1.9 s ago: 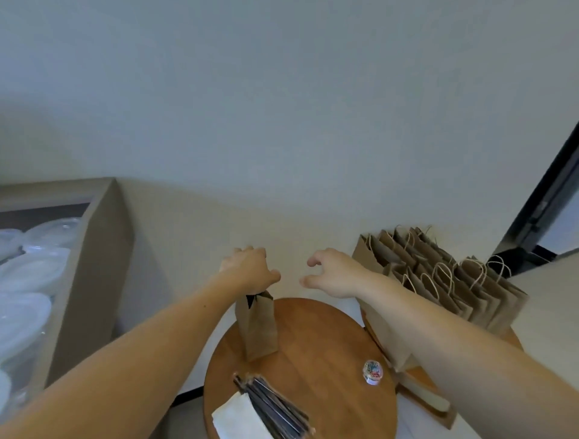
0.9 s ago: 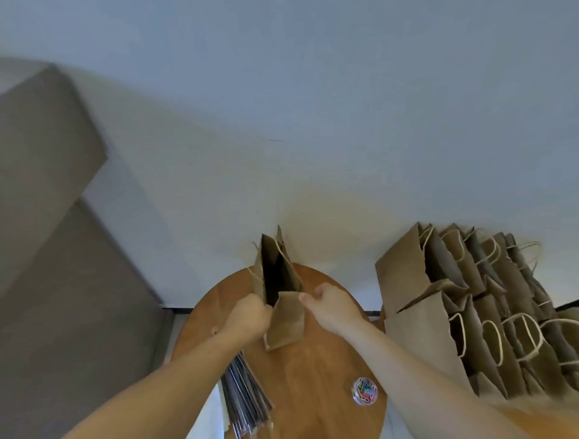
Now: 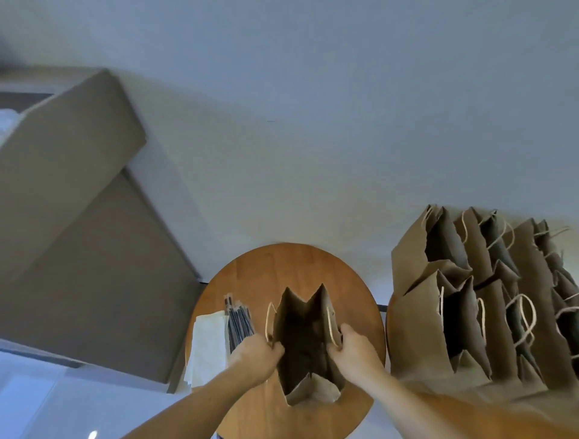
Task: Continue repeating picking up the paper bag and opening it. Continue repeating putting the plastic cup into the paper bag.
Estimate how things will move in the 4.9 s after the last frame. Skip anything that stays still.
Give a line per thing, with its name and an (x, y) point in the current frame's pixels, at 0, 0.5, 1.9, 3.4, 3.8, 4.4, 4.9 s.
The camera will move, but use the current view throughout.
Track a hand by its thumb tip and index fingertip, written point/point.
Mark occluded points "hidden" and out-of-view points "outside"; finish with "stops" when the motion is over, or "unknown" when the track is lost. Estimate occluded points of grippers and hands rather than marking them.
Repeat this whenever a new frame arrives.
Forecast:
brown paper bag: (306, 346) (302, 350) hidden (305, 351) (302, 360) (313, 367) (322, 349)
clear lidded plastic cup: outside outside outside (320, 264) (287, 276) (302, 331) (300, 346)
left hand: (280, 342)/(276, 357) (251, 298)/(245, 273) outside (299, 348)/(279, 354) (280, 334)/(276, 341) (276, 333)/(275, 344) (271, 337)/(274, 345)
right hand: (325, 343)/(329, 334) (310, 288)/(310, 256) outside (307, 271)/(329, 220) (275, 283)/(295, 234) (309, 353)/(289, 299) (301, 364)/(300, 320)

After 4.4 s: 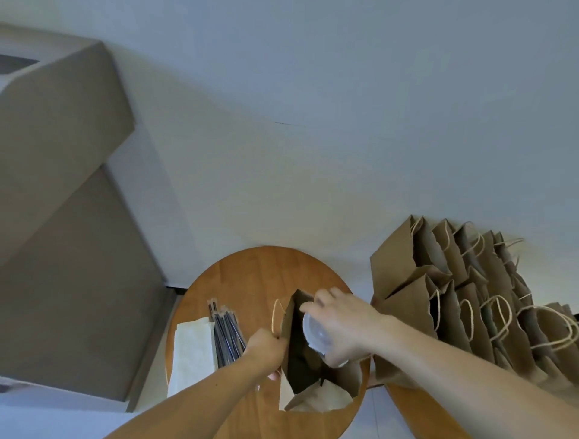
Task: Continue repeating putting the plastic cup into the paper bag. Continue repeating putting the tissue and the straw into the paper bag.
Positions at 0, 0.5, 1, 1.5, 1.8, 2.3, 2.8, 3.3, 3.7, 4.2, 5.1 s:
brown paper bag: (315, 371) (322, 353) (313, 351) stops
clear lidded plastic cup: (316, 335) (300, 350) (292, 355) (297, 356) stops
left hand: (282, 338)/(280, 350) (277, 343)/(281, 351) (277, 348)/(282, 362) (282, 352)/(284, 360) (282, 346)/(277, 355) (197, 313)/(198, 310) (155, 352)/(160, 349) (159, 360)/(163, 356) (163, 364)/(167, 363) (163, 367)/(167, 362) (174, 361)/(167, 356)
right hand: (327, 358)/(302, 304) (304, 369)/(300, 324) (296, 358)/(292, 330) (294, 363)/(294, 340) (331, 319)/(330, 325) (224, 299)/(225, 303) (203, 352)/(212, 358) (213, 347)/(215, 357) (211, 347)/(214, 361) (212, 347)/(216, 359) (202, 349)/(198, 344)

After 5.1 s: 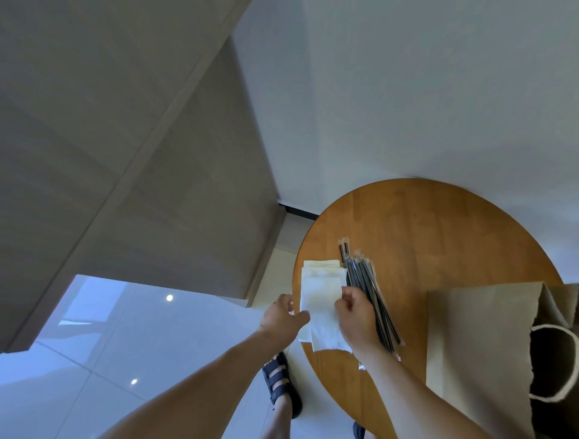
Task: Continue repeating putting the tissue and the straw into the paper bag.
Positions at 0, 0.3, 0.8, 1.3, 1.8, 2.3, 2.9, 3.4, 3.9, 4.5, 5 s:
brown paper bag: (502, 358) (502, 358) (502, 358) (502, 358) (502, 358) (502, 358) (502, 358) (501, 372) (522, 389) (519, 361) (524, 367)
white tissue: (325, 310) (333, 317) (327, 313) (328, 310) (329, 308) (389, 277) outside outside outside (495, 365) (513, 389)
wrapped black straw: hidden hidden hidden (369, 309) (378, 307) (393, 277) outside outside outside (497, 353) (522, 391)
left hand: (307, 309)/(296, 297) (323, 304)/(310, 298) (317, 303)/(319, 300) (314, 303)/(322, 303) (315, 297)/(323, 297) (375, 266)/(383, 258) outside (561, 392)/(507, 381) (495, 341)/(499, 358) (486, 345)/(498, 360) (515, 352)/(510, 358)
right hand: (336, 301)/(333, 295) (344, 299)/(341, 296) (388, 313)/(384, 308) (376, 306)/(380, 317) (377, 303)/(377, 300) (385, 284)/(392, 288) outside outside outside (503, 344)/(497, 346) (515, 336)/(513, 322)

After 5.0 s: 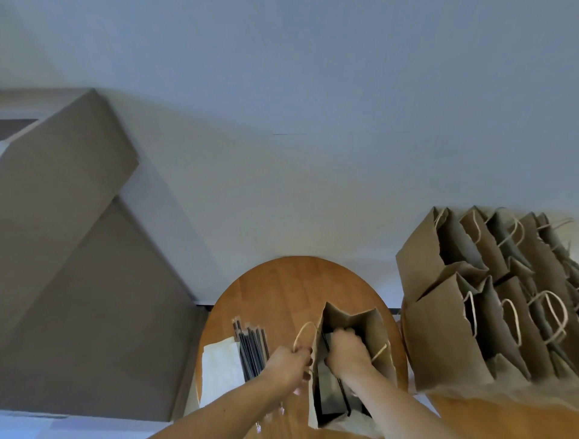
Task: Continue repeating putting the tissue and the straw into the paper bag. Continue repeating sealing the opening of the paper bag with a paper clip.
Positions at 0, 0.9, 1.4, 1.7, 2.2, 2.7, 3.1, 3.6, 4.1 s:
brown paper bag: (351, 369) (331, 369) (328, 371) (329, 362) (332, 359) (337, 358) stops
left hand: (306, 352)/(311, 359) (347, 384)/(347, 382) (326, 343)/(323, 359) (321, 340)/(317, 352) (317, 339)/(311, 350) (316, 340)/(306, 355) (318, 340)/(310, 357) stops
right hand: (329, 347)/(329, 338) (344, 353)/(330, 369) (360, 336)/(350, 302) (356, 324)/(354, 325) (390, 354)/(386, 357) (388, 376)/(385, 375) (389, 373)/(385, 374) (388, 368)/(385, 368) (391, 372)/(387, 371)

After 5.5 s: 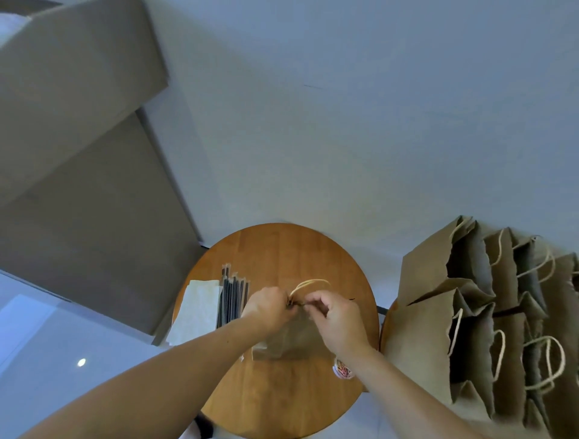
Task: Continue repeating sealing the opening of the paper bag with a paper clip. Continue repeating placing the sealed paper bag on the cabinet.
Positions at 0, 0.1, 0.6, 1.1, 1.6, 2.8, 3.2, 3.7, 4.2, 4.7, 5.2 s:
brown paper bag: (295, 335) (295, 333) (295, 331) (296, 331) (298, 332) (293, 320) (207, 297) hidden hidden outside outside
blue paper clip: (302, 305) (301, 305) hidden hidden hidden (298, 284) (236, 229) hidden hidden outside outside
left hand: (295, 304)/(284, 312) (295, 304)/(283, 314) (295, 302)/(290, 307) (295, 303)/(291, 312) (297, 304)/(288, 311) (250, 302)/(252, 307) (164, 259)/(175, 253) unknown
right hand: (305, 308)/(300, 302) (306, 305)/(297, 299) (307, 298)/(305, 297) (303, 299)/(307, 294) (303, 301)/(308, 296) (335, 292)/(335, 294) (296, 241)/(297, 246) outside unknown

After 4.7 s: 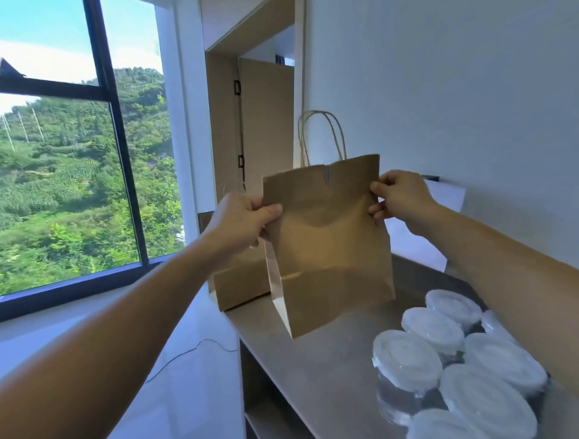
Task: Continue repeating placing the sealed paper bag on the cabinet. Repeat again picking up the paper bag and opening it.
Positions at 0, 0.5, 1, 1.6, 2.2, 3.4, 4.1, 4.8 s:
brown paper bag: (329, 243) (312, 248) (305, 242) (304, 243) (315, 243) hidden hidden hidden
blue paper clip: (327, 174) (327, 213) hidden hidden hidden hidden hidden hidden
left hand: (280, 204)/(283, 214) (297, 233)/(290, 245) (295, 229)/(286, 239) (302, 227)/(297, 224) (446, 291)/(435, 265) unknown
right hand: (375, 185)/(372, 191) (354, 217)/(349, 222) (347, 216)/(342, 222) (345, 221)/(355, 218) (476, 304)/(501, 289) unknown

